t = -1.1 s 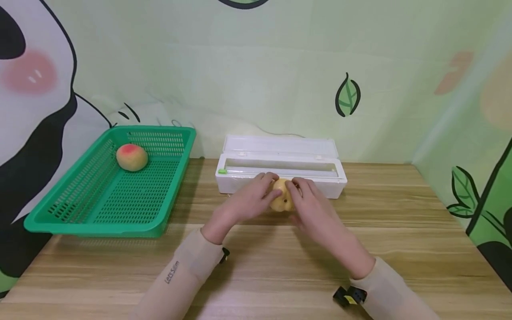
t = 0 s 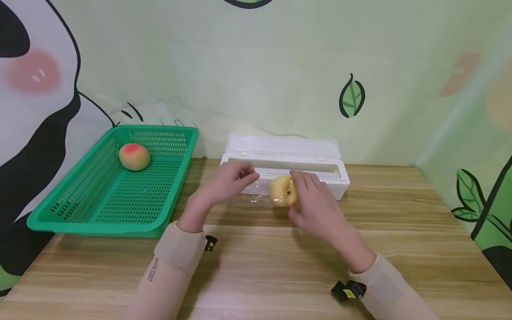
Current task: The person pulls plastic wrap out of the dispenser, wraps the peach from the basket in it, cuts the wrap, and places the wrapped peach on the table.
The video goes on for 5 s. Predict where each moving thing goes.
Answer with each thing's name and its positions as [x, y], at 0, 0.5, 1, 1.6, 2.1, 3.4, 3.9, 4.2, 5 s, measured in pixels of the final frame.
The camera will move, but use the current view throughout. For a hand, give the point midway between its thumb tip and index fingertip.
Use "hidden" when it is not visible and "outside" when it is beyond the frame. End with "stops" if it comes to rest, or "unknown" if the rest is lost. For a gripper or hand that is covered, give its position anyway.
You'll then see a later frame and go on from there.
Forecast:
yellow-red peach: [282, 190] [283, 187] [284, 182] [287, 179] [286, 174] [285, 167] [283, 169] stops
clear plastic wrap: [264, 190] [263, 185] [277, 182] [287, 177] [286, 171] [284, 165] [283, 166] [281, 166] [267, 165]
left hand: [255, 178] [251, 161] [275, 179] [277, 180] [276, 174] [277, 165] [277, 168] [277, 168] [247, 145]
right hand: [287, 188] [285, 185] [285, 180] [288, 177] [286, 179] [284, 168] [280, 169] stops

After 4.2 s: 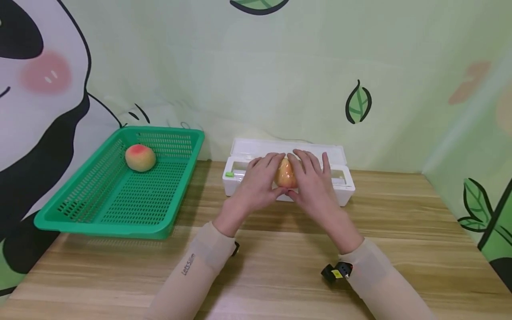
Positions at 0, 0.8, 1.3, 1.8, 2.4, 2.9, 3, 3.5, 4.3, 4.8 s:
yellow-red peach: [286, 172] [284, 172] [284, 172] [284, 173] [286, 171] [287, 174] [287, 175] [288, 180] [291, 188] [293, 192]
clear plastic wrap: [286, 170] [272, 168] [266, 171] [266, 172] [267, 169] [268, 169] [267, 171] [268, 176] [271, 182] [273, 186]
left hand: [282, 172] [253, 148] [232, 167] [240, 177] stops
right hand: [281, 173] [282, 173] [281, 172] [281, 172] [282, 171] [284, 174] [284, 174] [285, 179] [288, 186] [290, 191]

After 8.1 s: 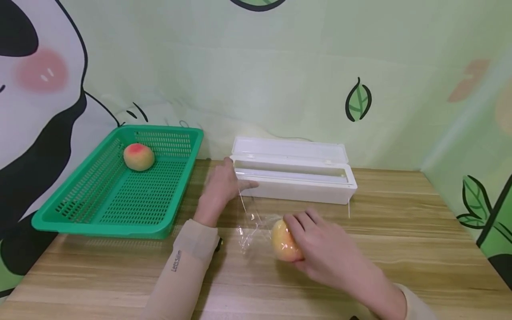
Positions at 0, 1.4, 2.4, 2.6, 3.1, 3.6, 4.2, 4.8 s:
yellow-red peach: [287, 240] [283, 230] [283, 219] [283, 216] [283, 206] [283, 200] [286, 192] [288, 186]
clear plastic wrap: [276, 221] [281, 211] [281, 201] [280, 200] [275, 201] [275, 196] [274, 189] [274, 183]
right hand: [284, 233] [277, 226] [279, 217] [279, 211] [282, 201] [282, 194] [280, 192] [284, 187]

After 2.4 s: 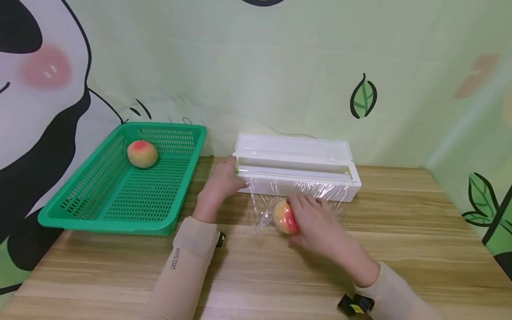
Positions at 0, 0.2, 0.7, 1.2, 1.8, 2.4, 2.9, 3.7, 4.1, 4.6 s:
yellow-red peach: [286, 217] [286, 213] [287, 204] [286, 197] [289, 189] [291, 183] [293, 177] [291, 170] stops
clear plastic wrap: [284, 199] [283, 197] [278, 199] [278, 194] [277, 187] [278, 181] [279, 174] [280, 167] stops
right hand: [282, 215] [282, 209] [285, 199] [285, 192] [284, 190] [288, 185] [289, 178] [286, 174] [286, 171] [287, 168]

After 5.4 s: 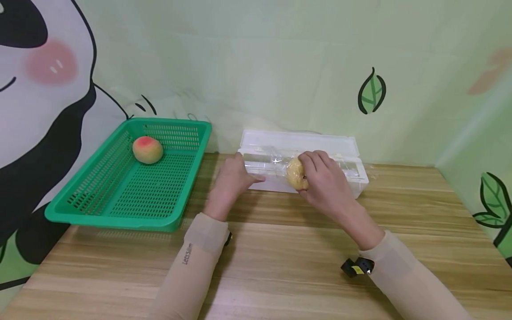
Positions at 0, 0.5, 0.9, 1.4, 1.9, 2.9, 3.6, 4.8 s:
yellow-red peach: [299, 173] [301, 177] [302, 180] [307, 185] [311, 193] [312, 213] [299, 224] [294, 220]
clear plastic wrap: [286, 166] [288, 170] [290, 173] [294, 178] [300, 185] [302, 204] [292, 210] [290, 205]
right hand: [294, 173] [296, 177] [298, 179] [302, 184] [305, 190] [302, 211] [290, 219] [286, 211]

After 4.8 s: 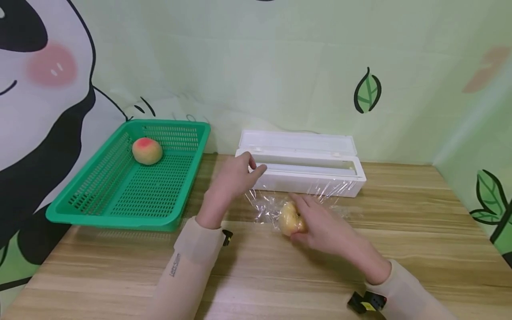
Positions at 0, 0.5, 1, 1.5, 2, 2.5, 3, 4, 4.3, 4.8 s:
yellow-red peach: [292, 219] [292, 216] [293, 214] [294, 210] [292, 207] [294, 203] [292, 199] [296, 206] [296, 210] [297, 212]
clear plastic wrap: [288, 204] [288, 203] [288, 201] [287, 200] [291, 199] [292, 198] [292, 194] [280, 199] [281, 202] [279, 205]
left hand: [257, 168] [262, 192] [246, 195] [246, 185] [282, 196] [282, 192] [282, 189] [250, 164] [243, 164] [244, 165]
right hand: [284, 210] [285, 210] [286, 209] [288, 205] [289, 199] [293, 199] [293, 194] [293, 201] [289, 191] [263, 174]

